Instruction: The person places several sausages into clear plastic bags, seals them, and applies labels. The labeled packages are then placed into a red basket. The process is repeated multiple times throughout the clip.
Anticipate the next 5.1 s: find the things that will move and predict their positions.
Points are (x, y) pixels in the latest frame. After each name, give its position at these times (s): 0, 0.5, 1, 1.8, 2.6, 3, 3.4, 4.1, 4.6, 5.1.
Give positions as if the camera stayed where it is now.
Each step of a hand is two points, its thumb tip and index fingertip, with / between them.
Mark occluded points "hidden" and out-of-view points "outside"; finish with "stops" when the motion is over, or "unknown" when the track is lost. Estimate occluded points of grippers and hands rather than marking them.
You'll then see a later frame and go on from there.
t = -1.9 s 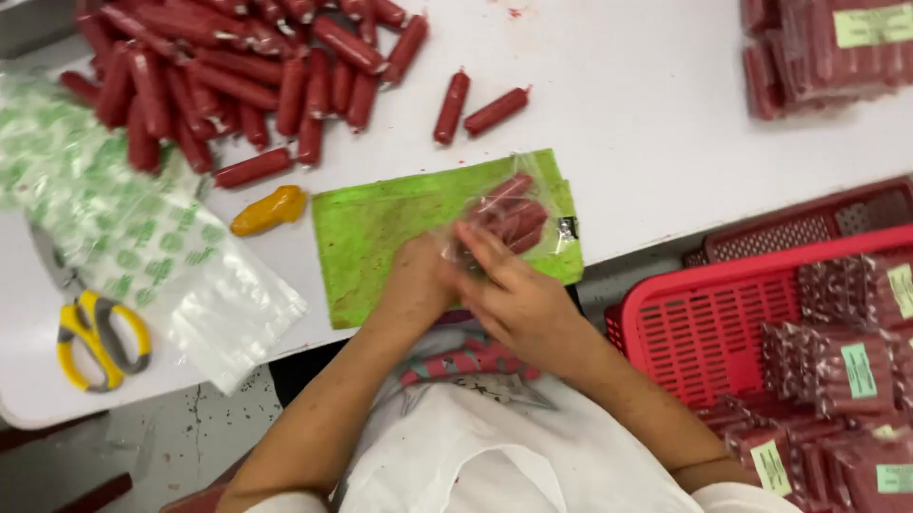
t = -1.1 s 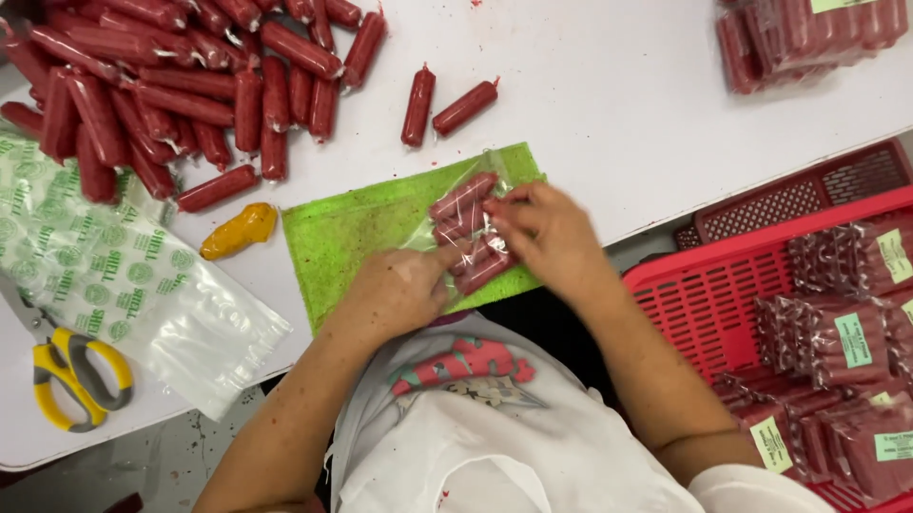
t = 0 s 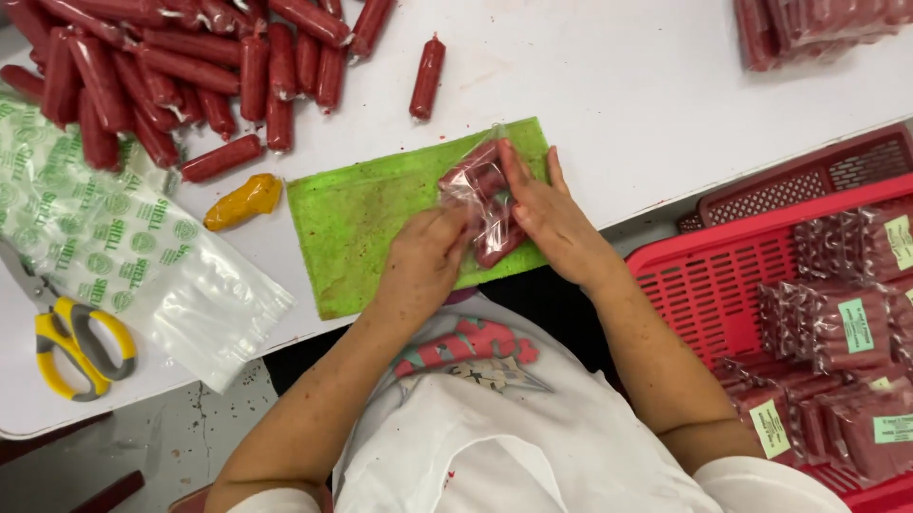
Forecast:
clear plastic bag of sausages: (478, 207) (495, 191) (504, 174) (476, 212) (476, 235) (449, 217) (459, 215) stops
light green paper label: hidden hidden hidden hidden hidden hidden hidden hidden (485, 0) (331, 192)
left hand: (477, 234)/(477, 212) (487, 212)/(477, 209) (441, 218)/(428, 221) (498, 219)/(493, 200) (450, 223)/(463, 204) (412, 239)/(348, 178) (371, 263)/(339, 228) (366, 255)/(369, 239) (354, 250)/(333, 224) (335, 203)/(325, 203)
right hand: (520, 211)/(500, 146) (538, 116)/(500, 63) (468, 241)/(446, 196) (511, 279)/(509, 275) (473, 178)/(441, 160) (459, 261)/(460, 167) (581, 1)/outside unknown

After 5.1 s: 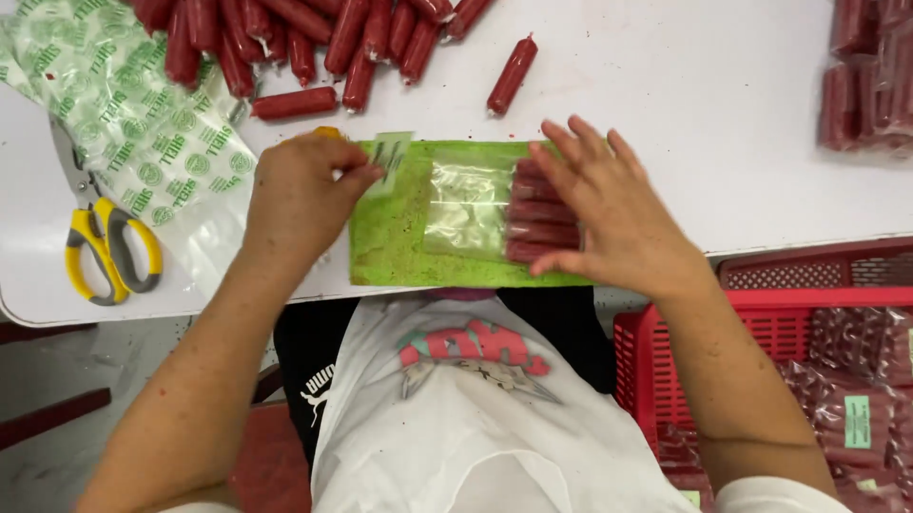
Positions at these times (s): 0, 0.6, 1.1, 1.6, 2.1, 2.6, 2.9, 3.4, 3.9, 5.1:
clear plastic bag of sausages: (502, 209) (508, 221) (505, 214) (523, 217) (522, 219) (513, 219) (517, 221) (510, 234) (532, 242) outside
light green paper label: (388, 161) (421, 217) (382, 172) (454, 256) (511, 225) (541, 214) (552, 213) (547, 227) hidden outside
left hand: (390, 173)/(379, 171) (420, 216)/(410, 216) (383, 184)/(369, 186) (458, 246)/(450, 243) (510, 223)/(498, 222) (476, 239)/(492, 194) (460, 238)/(530, 211) (465, 285)/(466, 277) (509, 238)/(517, 226) (519, 242)/(535, 207)
right hand: (530, 270)/(532, 150) (544, 276)/(549, 152) (488, 234)/(490, 196) (469, 236)/(470, 222) (544, 264)/(562, 148) (540, 263)/(539, 170) (541, 267)/(554, 153) (493, 190)/(488, 174) (619, 243)/(619, 232) outside

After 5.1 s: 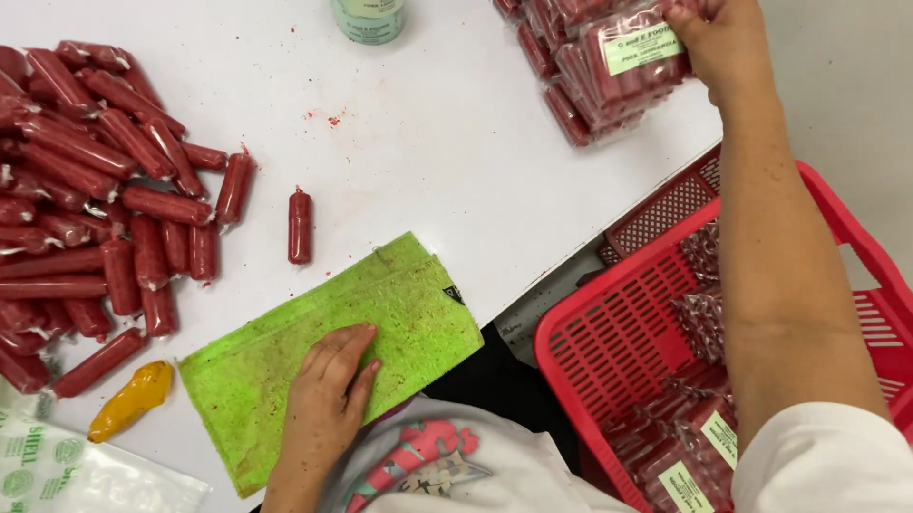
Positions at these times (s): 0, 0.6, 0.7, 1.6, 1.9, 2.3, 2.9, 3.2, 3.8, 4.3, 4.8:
clear plastic bag of sausages: (632, 57) (622, 49) (612, 39) hidden hidden hidden hidden hidden hidden hidden hidden
light green paper label: (641, 46) (626, 33) (612, 24) hidden hidden hidden hidden hidden hidden hidden hidden
clear plastic bag: hidden hidden hidden outside outside (411, 313) (401, 287) (400, 276) (402, 268) (397, 277) (395, 278)
red sausage: (300, 227) (300, 227) (300, 227) (300, 227) (300, 227) (300, 227) (298, 335) (297, 337) (298, 362) stops
red sausage: (235, 188) (235, 188) (235, 188) (235, 188) (235, 188) (235, 188) (235, 188) (235, 188) (241, 289) (247, 385) (247, 385)
red sausage: (100, 362) (100, 362) (100, 362) (100, 362) (100, 362) (100, 362) (100, 362) (100, 362) (100, 362) (98, 362) (219, 378)
left hand: (377, 364)/(372, 327) (373, 354)/(375, 329) (364, 353)/(368, 330) outside outside (387, 342)/(378, 334) (308, 352)/(296, 320) (310, 344)/(293, 321) (249, 280)/(254, 298) (38, 386)/(46, 345) (232, 397)/(212, 386)
right hand: (673, 8)/(676, 20) (578, 109)/(605, 35) (576, 106)/(595, 40) (327, 437)/(303, 436) outside/(254, 452) (428, 267)/(466, 194) (410, 353)/(411, 329) (406, 334)/(409, 329) (427, 326)/(393, 329) (428, 335)/(387, 331) (416, 328)/(390, 324)

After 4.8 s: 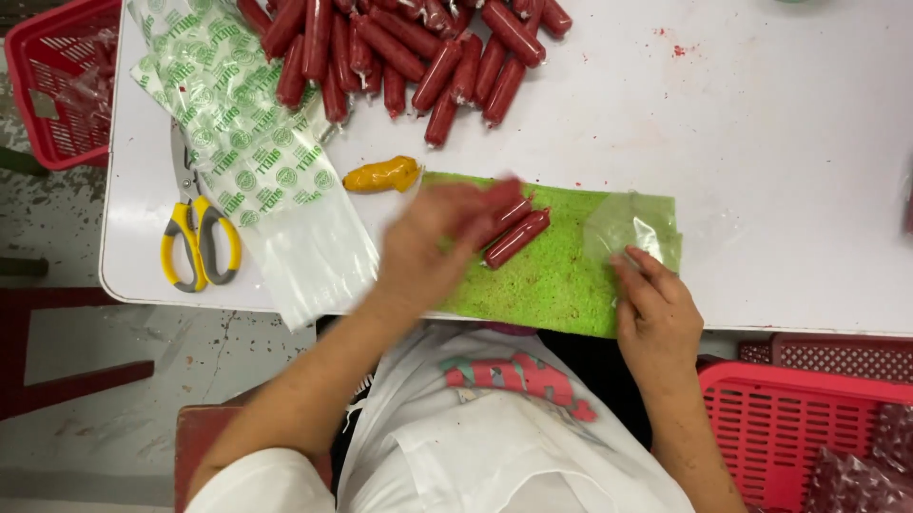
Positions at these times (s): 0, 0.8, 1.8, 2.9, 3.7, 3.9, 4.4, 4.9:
clear plastic bag: (649, 228) (657, 225) (622, 233) (604, 235) (525, 247) (527, 231) (520, 247) (523, 244)
red sausage: (488, 204) (502, 217) hidden hidden hidden hidden hidden hidden
red sausage: (441, 118) (463, 175) (568, 290) hidden hidden hidden hidden hidden
red sausage: (466, 68) (466, 68) (466, 68) (466, 68) (466, 68) (466, 68) (472, 73) (410, 228)
left hand: (491, 225)/(488, 206) (438, 188)/(452, 141) (553, 319)/(573, 266) (580, 296)/(578, 200) (540, 280)/(540, 255) (556, 259)/(546, 235) (465, 108)/(467, 102) (388, 233)/(382, 219)
right hand: (627, 282)/(612, 262) (606, 294)/(602, 271) (572, 301)/(579, 253) (543, 325)/(545, 241) (573, 246)/(582, 217) (572, 247)/(569, 219) (582, 246)/(576, 205) (583, 243)/(586, 195)

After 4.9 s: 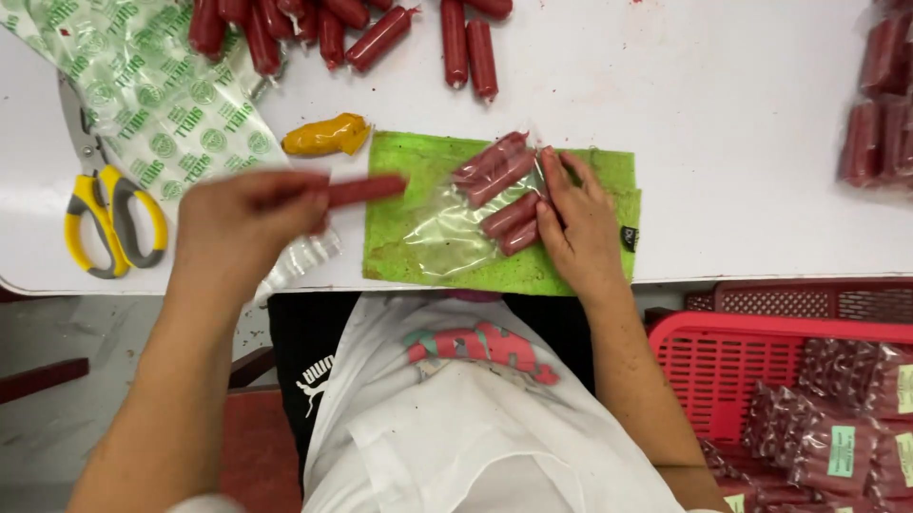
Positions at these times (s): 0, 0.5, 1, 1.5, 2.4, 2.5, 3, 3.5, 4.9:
clear plastic bag: (482, 207) (502, 193) (524, 178) (509, 184) (529, 203) (542, 197) (542, 197) (542, 197) (549, 197)
red sausage: (357, 191) (512, 190) hidden hidden hidden hidden hidden hidden hidden
left hand: (332, 198)/(325, 183) (505, 214)/(505, 198) (502, 182)/(502, 181) (498, 204)/(499, 204) (424, 231)/(414, 179) (429, 244)/(417, 179) (419, 229)/(414, 204) (421, 238)/(416, 210) (526, 202)/(519, 205)
right hand: (544, 203)/(546, 151) (548, 200)/(539, 147) (578, 139)/(540, 98) (563, 144)/(540, 105) (529, 242)/(539, 172) (599, 181)/(622, 91) outside unknown

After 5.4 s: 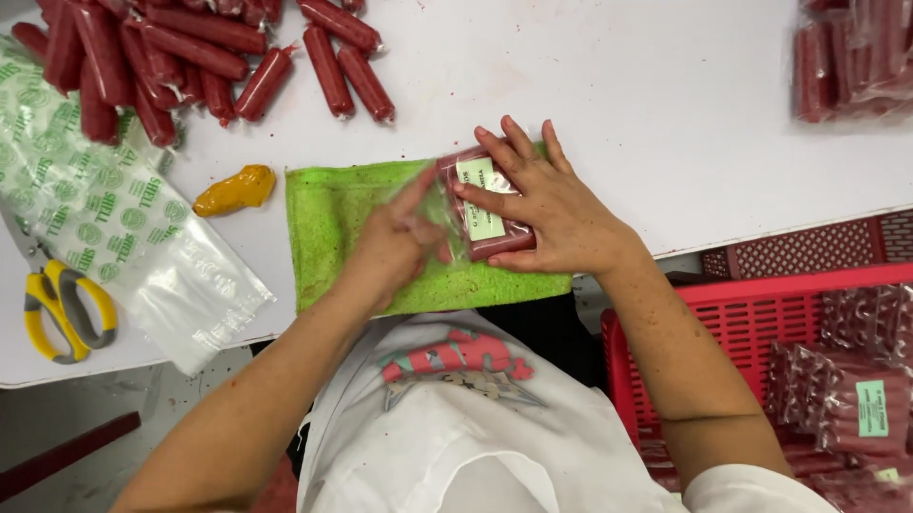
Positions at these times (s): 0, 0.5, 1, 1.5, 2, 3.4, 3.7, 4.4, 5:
clear plastic bag: (468, 207) (462, 216) (429, 266) (464, 265) (463, 259) outside outside hidden hidden
light green paper label: (481, 198) (480, 207) hidden hidden hidden outside hidden hidden hidden
left hand: (436, 222)/(431, 172) (404, 254)/(416, 254) (398, 340)/(328, 169) (423, 298)/(375, 240) (442, 288)/(442, 231) (377, 252)/(381, 227) (380, 250)/(383, 226) (271, 293)/(273, 266) (222, 372)/(267, 304)
right hand: (480, 266)/(450, 188) (427, 151)/(413, 143) (501, 264)/(510, 256) (521, 246)/(550, 171) (490, 273)/(529, 178) (620, 37)/outside outside unknown

